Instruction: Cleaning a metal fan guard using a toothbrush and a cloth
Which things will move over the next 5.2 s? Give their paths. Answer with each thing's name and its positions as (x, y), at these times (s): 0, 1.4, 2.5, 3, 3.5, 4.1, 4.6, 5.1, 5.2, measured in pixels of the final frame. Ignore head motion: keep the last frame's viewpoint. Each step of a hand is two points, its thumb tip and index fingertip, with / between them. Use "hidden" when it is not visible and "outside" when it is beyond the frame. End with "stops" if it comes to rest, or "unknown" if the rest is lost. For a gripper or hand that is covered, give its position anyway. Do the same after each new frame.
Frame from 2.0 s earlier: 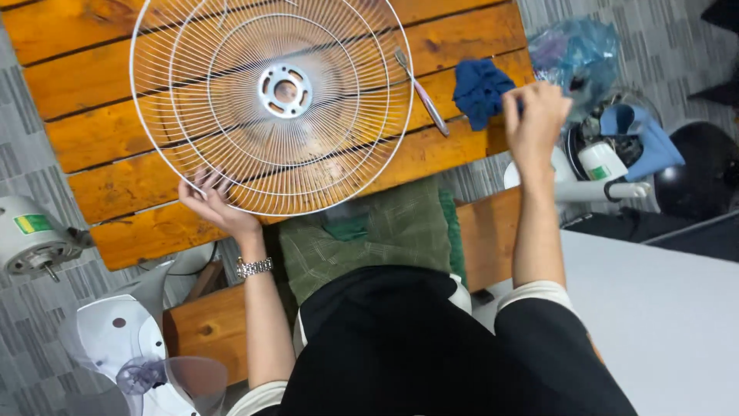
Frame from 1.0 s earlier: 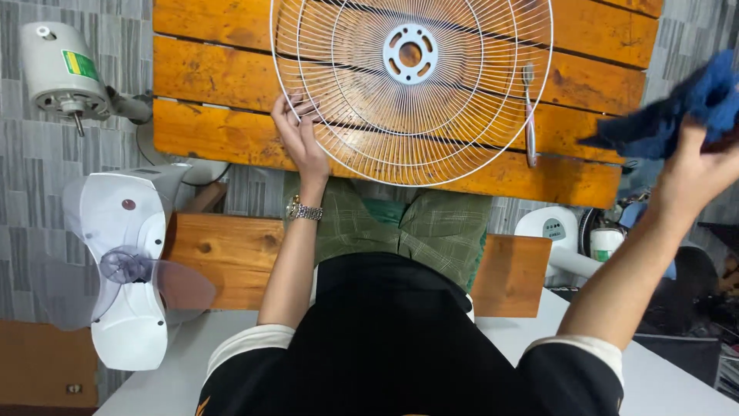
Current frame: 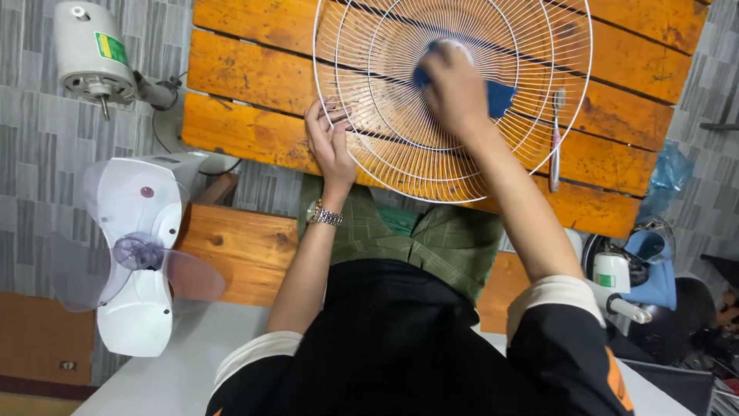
white wire fan guard: (450, 67) (454, 65) (450, 65) (452, 73) (450, 67) (448, 63) (456, 73) (462, 81) (463, 79)
dark blue cloth: (468, 88) (390, 94) outside (411, 158) (538, 79) outside (553, 83) (392, 156) (360, 103)
right hand: (434, 90)/(429, 64) (351, 115)/(341, 89) outside (415, 189)/(405, 176) (547, 63)/(531, 61) outside (529, 128)/(518, 116) (368, 132)/(352, 113) (370, 63)/(361, 40)

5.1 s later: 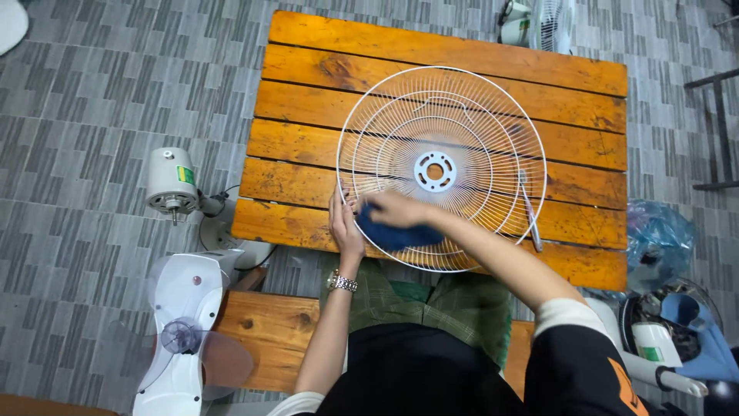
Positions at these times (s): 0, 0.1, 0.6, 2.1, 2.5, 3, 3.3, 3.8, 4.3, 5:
white wire fan guard: (439, 170) (439, 168) (429, 164) (566, 176) (506, 214) (454, 216) (457, 215) (465, 227) (495, 200) (473, 262)
dark blue cloth: (395, 230) (367, 193) (400, 92) (661, 276) (648, 259) (601, 160) (465, 153) (478, 154) (435, 266) (472, 190)
left hand: (344, 207)/(338, 186) (343, 208)/(338, 186) (341, 204)/(334, 182) (504, 224)/(475, 218) (413, 173)/(400, 185) (354, 181)/(357, 198) (359, 180)/(361, 198) (402, 193)/(395, 212) (414, 176)/(417, 195) (420, 167)/(409, 186)
right hand: (374, 213)/(361, 201) (372, 165)/(364, 151) (407, 98)/(417, 88) (713, 288)/(689, 257) (691, 288)/(695, 240) (628, 205)/(686, 183) (489, 186)/(515, 156) (464, 169)/(473, 125) (457, 267)/(447, 269) (440, 238)/(467, 160)

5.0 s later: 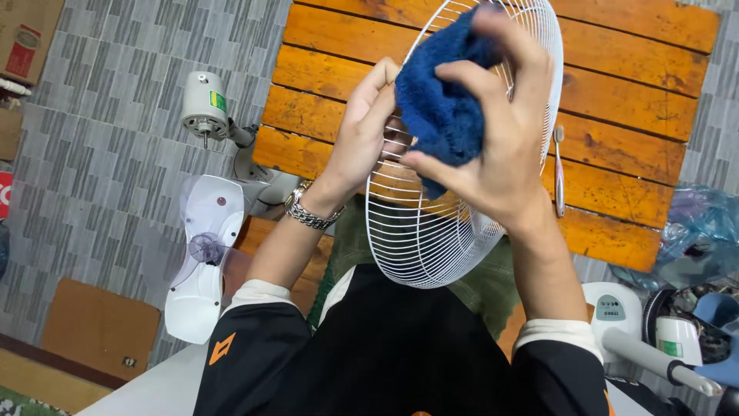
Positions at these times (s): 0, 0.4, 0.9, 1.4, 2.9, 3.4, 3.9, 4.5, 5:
white wire fan guard: (450, 191) (456, 147) (446, 139) (447, 131) (409, 98) (411, 93) (414, 106) (428, 100) (446, 119)
dark blue cloth: (445, 98) (428, 141) (487, 105) (370, 202) (559, 223) (384, 169) (420, 208) (547, 152) (636, 5)
left hand: (407, 79)/(394, 101) (398, 83)/(384, 104) (384, 76)/(374, 99) (363, 70)/(352, 93) (302, 50)/(300, 76) (292, 103)/(306, 98) (310, 127)/(314, 128) (299, 148)/(317, 166) (310, 172)/(313, 186)
right hand: (403, 147)/(446, 64) (411, 171)/(434, 130) (461, 101)/(488, 65) (353, 210)/(367, 198) (545, 213)/(564, 213) (392, 179)/(399, 161) (414, 207)/(421, 195) (566, 127)/(567, 128) outside

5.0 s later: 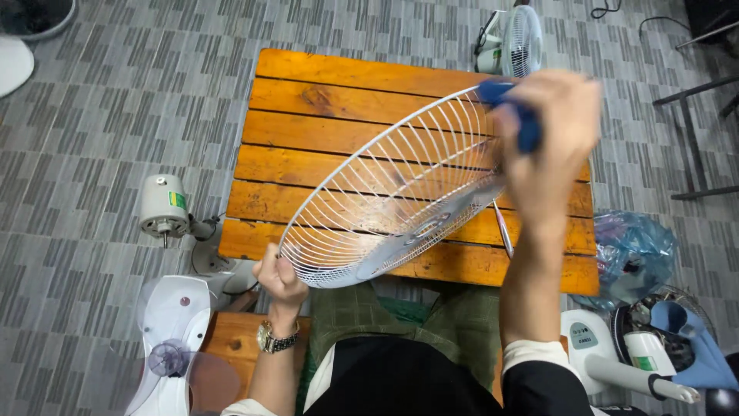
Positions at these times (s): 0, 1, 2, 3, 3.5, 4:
white wire fan guard: (398, 194) (406, 211) (394, 225) (398, 220) (381, 223) (366, 220)
dark blue cloth: (513, 113) (545, 140) (505, 218) (563, 227) (467, 255) (520, 206)
left hand: (283, 259)/(286, 272) (269, 257)/(282, 253) (335, 192)/(313, 218) (230, 190)/(255, 202) (384, 232)/(353, 252) (265, 235)/(262, 277)
right hand: (504, 112)/(504, 104) (522, 151)/(538, 107) (494, 210)/(513, 196) (567, 210)/(570, 212) (444, 264)/(461, 247) (524, 204)/(519, 200)

